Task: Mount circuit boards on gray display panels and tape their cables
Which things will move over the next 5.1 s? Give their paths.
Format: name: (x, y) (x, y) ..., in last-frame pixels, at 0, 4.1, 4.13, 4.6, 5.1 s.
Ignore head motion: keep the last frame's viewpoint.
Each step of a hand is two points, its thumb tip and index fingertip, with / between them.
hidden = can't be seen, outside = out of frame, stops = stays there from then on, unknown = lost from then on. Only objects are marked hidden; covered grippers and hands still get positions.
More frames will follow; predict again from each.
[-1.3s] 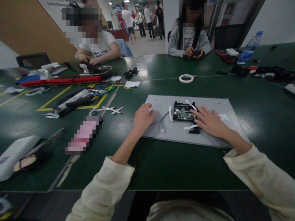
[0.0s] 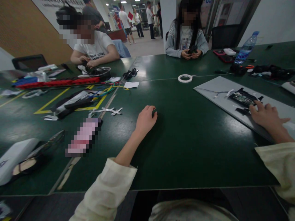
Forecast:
gray display panel: (247, 106) (248, 112) stops
green circuit board in black bracket with cables: (244, 99) hidden hidden (198, 124) (189, 132)
white tape strip: (246, 110) hidden hidden (215, 139) (205, 148)
white tape strip: hidden hidden hidden (203, 109) (195, 118)
left hand: (156, 112)/(156, 109) (160, 116)/(161, 115) (160, 116)/(161, 115) (164, 111)/(164, 106) (177, 124)/(177, 117)

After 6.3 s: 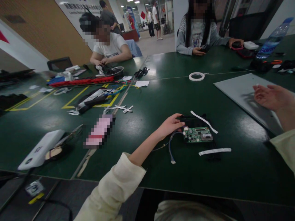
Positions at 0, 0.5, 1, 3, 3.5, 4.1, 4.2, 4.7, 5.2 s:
gray display panel: (263, 106) (263, 106) (263, 106) hidden (267, 108) (253, 117) (248, 119) (226, 127) (209, 130)
green circuit board in black bracket with cables: (197, 134) (198, 134) (198, 134) (198, 136) (198, 135) (193, 127) (190, 124) (183, 116) (185, 120)
white tape strip: (252, 95) outside hidden (163, 133) (162, 131) (156, 128) (154, 126) (146, 121) (149, 123)
white tape strip: (215, 151) (215, 150) (215, 151) (216, 152) (216, 152) (212, 142) (210, 137) (203, 128) (204, 133)
white tape strip: (205, 121) (205, 121) (205, 121) (205, 122) (205, 121) (199, 112) (197, 109) (189, 100) (192, 105)
left hand: (186, 125)/(186, 118) (185, 124)/(186, 118) (186, 125)/(186, 118) (185, 126)/(185, 120) (185, 125)/(184, 118) (180, 119)/(179, 112) (178, 117)/(177, 110) (170, 110)/(170, 104) (173, 113)/(174, 106)
right hand: (267, 88)/(260, 87) (282, 89)/(283, 86) unknown

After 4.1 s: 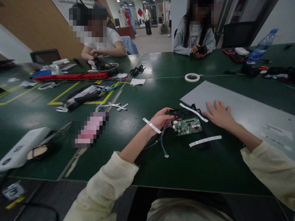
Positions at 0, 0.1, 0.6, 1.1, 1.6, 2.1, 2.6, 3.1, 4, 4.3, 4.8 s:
gray display panel: (242, 118) (238, 119) (218, 126) (202, 129) stops
green circuit board in black bracket with cables: (187, 126) (185, 123) (178, 115) (180, 119) (179, 120) (183, 125) (186, 127) (188, 125) (192, 123) stops
white tape strip: (152, 126) (150, 124) (142, 120) (145, 121) (147, 122) (153, 126) (152, 130) (154, 133) (158, 133) stops
white tape strip: (205, 141) (204, 136) (197, 127) (198, 131) (197, 133) (198, 140) (200, 141) (202, 140) (205, 137) stops
white tape strip: (194, 112) (192, 109) (185, 100) (187, 105) (187, 107) (191, 114) (193, 117) (195, 115) (199, 113) stops
left hand: (175, 118)/(175, 111) (173, 116)/(172, 109) (166, 109)/(166, 103) (168, 112)/(170, 105) (169, 113)/(170, 107) (173, 116)/(173, 111) (176, 122)/(176, 107) (178, 134)/(181, 111) (181, 131)/(184, 111) (182, 131)/(184, 111) (183, 132)/(184, 111)
right hand: (205, 112)/(208, 103) (201, 115)/(204, 105) (186, 138)/(182, 121) (178, 153)/(172, 134) (176, 162)/(168, 157) (174, 173)/(167, 169) (176, 171)/(166, 167) (176, 168)/(165, 166) (173, 166)/(163, 164) stops

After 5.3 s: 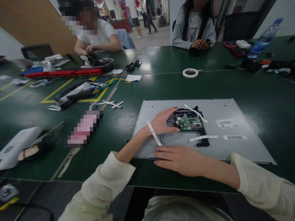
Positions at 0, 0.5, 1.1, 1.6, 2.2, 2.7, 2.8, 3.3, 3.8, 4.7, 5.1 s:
white tape strip: (153, 133) (153, 133) (157, 130) (174, 124) (174, 125) (174, 124) (175, 125) (170, 123) (170, 120) (170, 124) (174, 130)
left hand: (179, 131)/(180, 109) (178, 131)/(180, 109) (182, 116)/(185, 106) (191, 112)/(194, 109) (189, 113)/(193, 109) (187, 112)/(195, 110) (187, 113)/(195, 110) (184, 115)/(196, 113) (183, 115)/(197, 113) (195, 118)/(201, 119) (201, 123)/(206, 127)
right hand: (166, 167)/(156, 164) (166, 167)/(156, 164) (211, 118)/(201, 115) (213, 118)/(206, 118) (206, 121)/(201, 121) (206, 121)/(202, 122) (206, 121)/(202, 122) (207, 121)/(202, 120) (209, 120)/(204, 118) (209, 139)/(208, 136) (211, 137)/(211, 138)

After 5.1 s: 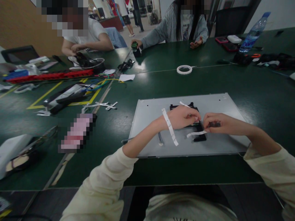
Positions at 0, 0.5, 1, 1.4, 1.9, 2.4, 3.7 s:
white tape strip: (170, 127) (172, 129) (174, 130) (175, 131) (174, 130) (178, 135) hidden
white tape strip: (197, 133) (198, 131) (201, 130) (201, 128) (201, 127) (200, 130) (201, 130)
left hand: (196, 119)/(201, 123) (205, 134)/(204, 133) (201, 133)/(201, 134) (202, 131)/(199, 132) (199, 131)/(195, 135) (194, 132)/(191, 139) unknown

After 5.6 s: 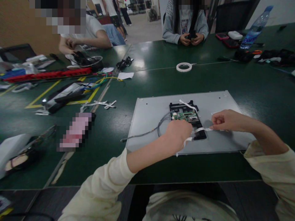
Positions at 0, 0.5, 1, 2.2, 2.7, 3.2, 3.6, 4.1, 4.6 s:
white tape strip: hidden (183, 143) (181, 149) (180, 128) (167, 116) (165, 117) (164, 120) stops
right hand: (211, 130)/(216, 128) (203, 127)/(197, 118) (190, 146)/(184, 146) (194, 127)/(191, 122) (186, 132)/(176, 123) (176, 127)/(173, 126) (170, 132)/(166, 131) (170, 131)/(165, 130) (168, 135)/(163, 132)

